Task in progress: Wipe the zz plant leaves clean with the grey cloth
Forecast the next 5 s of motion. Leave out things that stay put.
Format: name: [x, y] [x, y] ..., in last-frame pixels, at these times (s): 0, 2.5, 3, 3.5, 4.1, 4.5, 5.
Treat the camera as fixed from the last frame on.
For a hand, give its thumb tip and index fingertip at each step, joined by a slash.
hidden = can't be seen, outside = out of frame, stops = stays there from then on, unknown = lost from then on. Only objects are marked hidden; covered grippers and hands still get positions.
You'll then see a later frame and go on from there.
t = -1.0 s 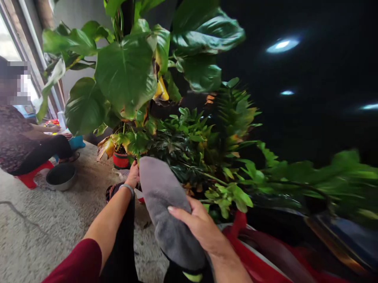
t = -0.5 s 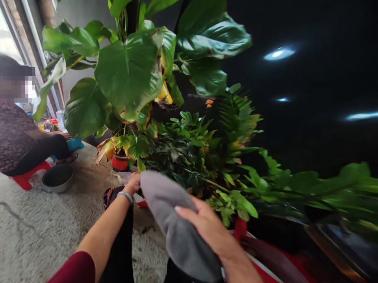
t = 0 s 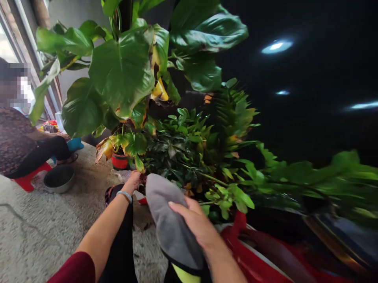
grey and yellow cloth: [173, 226] [186, 169] [167, 162] [191, 208] [192, 208] [165, 227] [162, 217]
right hand: [168, 199]/[166, 196] [183, 169]/[180, 169] [165, 163]/[162, 159] [192, 184]/[190, 179] [199, 186]/[198, 184] [169, 199]/[167, 200] [162, 199]/[163, 200]

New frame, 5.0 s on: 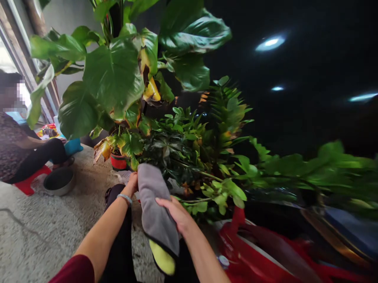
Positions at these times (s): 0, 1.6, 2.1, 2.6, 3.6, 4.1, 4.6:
grey and yellow cloth: [158, 214] [134, 174] [149, 176] [151, 172] [190, 168] [185, 164] [174, 205]
right hand: [157, 196]/[158, 197] [136, 167]/[137, 169] [148, 173]/[151, 172] [152, 172]/[153, 171] [189, 173]/[190, 172] [185, 165]/[185, 163] [179, 197]/[182, 194]

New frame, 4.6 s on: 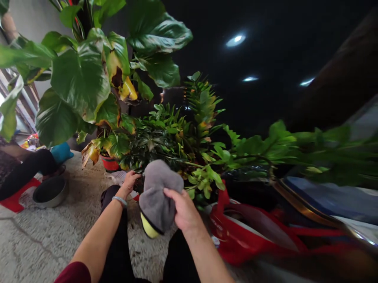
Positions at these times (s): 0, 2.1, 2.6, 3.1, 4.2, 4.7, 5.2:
grey and yellow cloth: [158, 197] [194, 228] [193, 209] hidden [166, 168] [159, 170] [150, 209]
left hand: [142, 175]/[141, 173] [155, 187]/[155, 182] [156, 190]/[155, 185] [156, 190]/[156, 184] [145, 182]/[140, 176] unknown
right hand: [161, 189]/[164, 185] [208, 205]/[208, 206] [200, 204]/[197, 199] unknown

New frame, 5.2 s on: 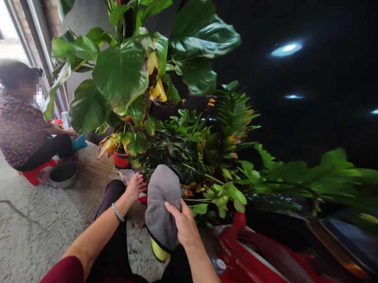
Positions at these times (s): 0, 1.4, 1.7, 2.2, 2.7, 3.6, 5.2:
grey and yellow cloth: [163, 210] [146, 167] [152, 185] [157, 162] [180, 152] [174, 202] [142, 202]
left hand: [140, 173]/[146, 177] [143, 150]/[141, 146] [156, 174]/[154, 169] [158, 160]/[155, 155] [180, 156]/[175, 149] [180, 197]/[181, 190] [148, 186]/[146, 183]
right hand: [166, 203]/[166, 197] [194, 202]/[193, 197] [195, 206]/[193, 200] [195, 208]/[195, 202] [199, 208]/[197, 202] [204, 212]/[199, 205] [204, 212]/[198, 205]

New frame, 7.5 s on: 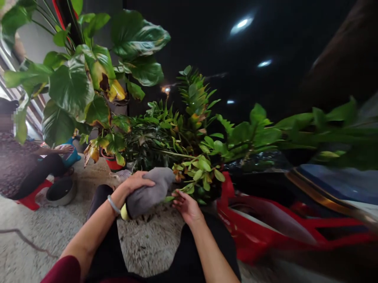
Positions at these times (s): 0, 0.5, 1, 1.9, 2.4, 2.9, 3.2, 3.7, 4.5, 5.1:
grey and yellow cloth: [148, 193] [144, 186] [141, 172] [124, 174] [139, 195] [151, 191] [149, 150] [136, 146] [130, 206] [130, 190]
left hand: [156, 182]/[157, 178] [150, 177]/[149, 173] [140, 172]/[139, 168] [122, 169]/[121, 166] [138, 190]/[138, 185] [150, 185]/[151, 179] [149, 151]/[146, 149] [135, 149]/[135, 146] [130, 188]/[130, 186] unknown

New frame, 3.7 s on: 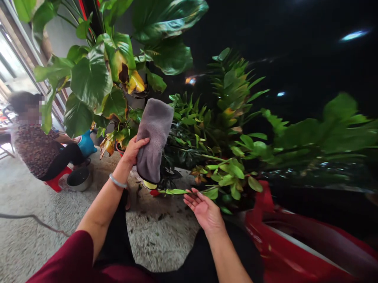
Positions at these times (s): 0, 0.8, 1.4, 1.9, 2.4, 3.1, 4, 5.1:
grey and yellow cloth: [153, 141] [142, 201] [143, 186] [144, 173] [155, 155] [163, 177] [155, 142] [139, 150]
left hand: [152, 145]/[151, 141] [143, 184]/[144, 182] unknown

